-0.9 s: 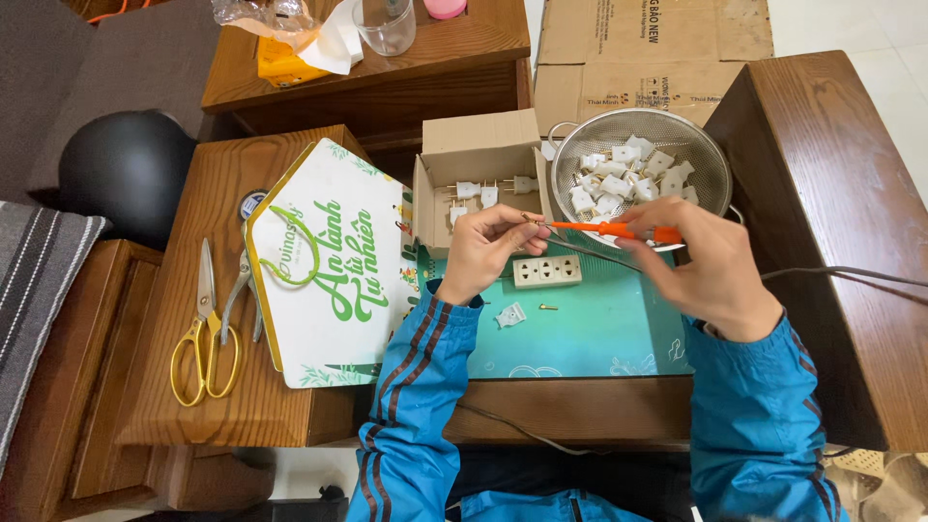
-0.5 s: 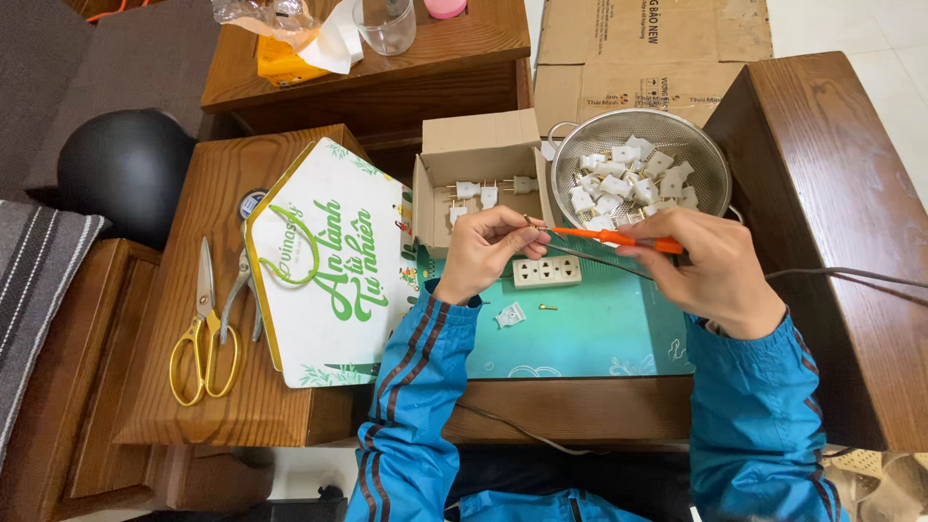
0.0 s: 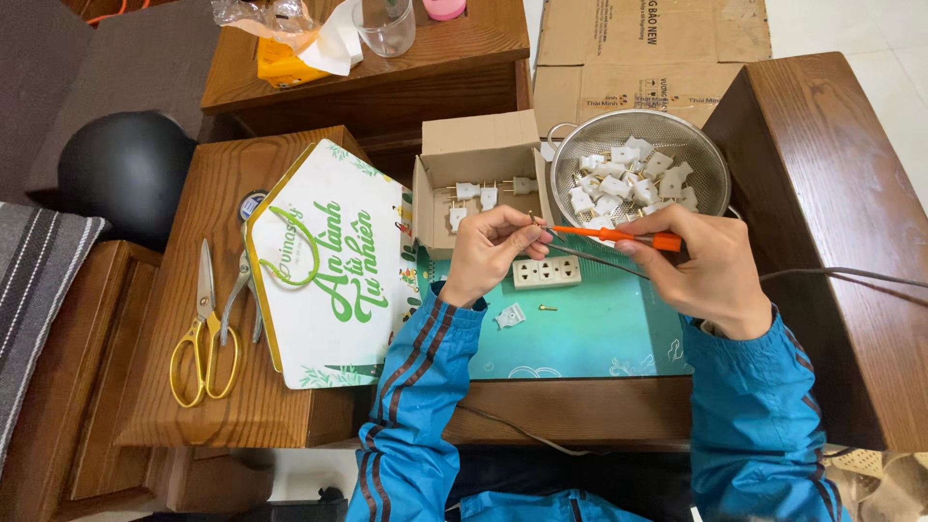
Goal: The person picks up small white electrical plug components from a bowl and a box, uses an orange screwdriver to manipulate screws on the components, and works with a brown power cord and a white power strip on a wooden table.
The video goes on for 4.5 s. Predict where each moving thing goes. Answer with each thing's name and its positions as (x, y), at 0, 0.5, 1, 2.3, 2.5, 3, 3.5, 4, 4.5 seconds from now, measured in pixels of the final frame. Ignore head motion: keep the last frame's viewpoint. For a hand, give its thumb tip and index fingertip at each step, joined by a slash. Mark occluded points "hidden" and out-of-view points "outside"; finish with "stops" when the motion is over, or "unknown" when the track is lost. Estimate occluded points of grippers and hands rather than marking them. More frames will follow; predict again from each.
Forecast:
orange screwdriver: (612, 235) (617, 232) (599, 180) (570, 204) (567, 204) (563, 201) (570, 190) stops
brown power cord: (594, 257) (598, 255) (591, 244) (592, 247) (589, 247) (577, 248) (577, 248) (560, 234) (509, 206)
left hand: (541, 232)/(544, 228) (544, 231)/(546, 226) (531, 218)/(538, 207) (531, 218)/(543, 209) (529, 216)/(542, 209) (515, 213)/(527, 210) (514, 213)/(526, 209) (491, 203)/(505, 197) (428, 187)/(434, 174)
right hand: (620, 241)/(628, 234) (626, 234)/(632, 230) (614, 214)/(591, 207) (569, 230)/(563, 234) (568, 230)/(560, 235) (551, 235)/(550, 222) (548, 234)/(559, 213) (579, 224)/(567, 210) (583, 209)/(569, 189)

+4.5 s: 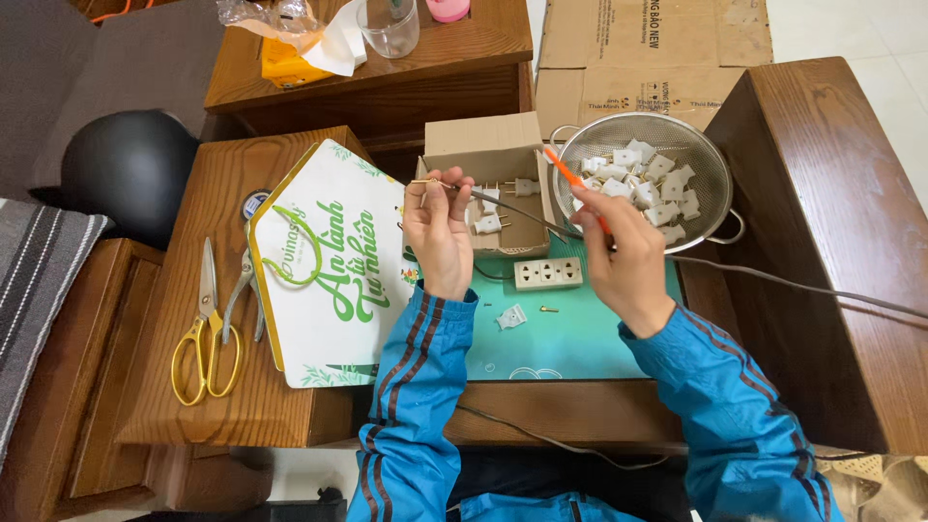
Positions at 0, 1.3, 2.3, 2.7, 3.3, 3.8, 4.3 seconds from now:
orange screwdriver: (579, 188) (603, 213) (565, 199) (583, 189) (580, 193) (566, 195) (565, 201)
brown power cord: (512, 207) (565, 236) (549, 224) (554, 213) (556, 219) (567, 235) (588, 238)
left hand: (431, 188)/(437, 175) (498, 199)/(508, 191) (481, 197)/(493, 188) (489, 195)/(498, 187) (494, 198)/(505, 190) (510, 200)/(517, 191) (539, 212)/(546, 204)
right hand: (586, 211)/(573, 190) (604, 220)/(605, 203) (563, 230)/(552, 212) (580, 218)/(570, 209) (580, 219)/(569, 211) (560, 230)/(554, 215) (553, 229)/(553, 217)

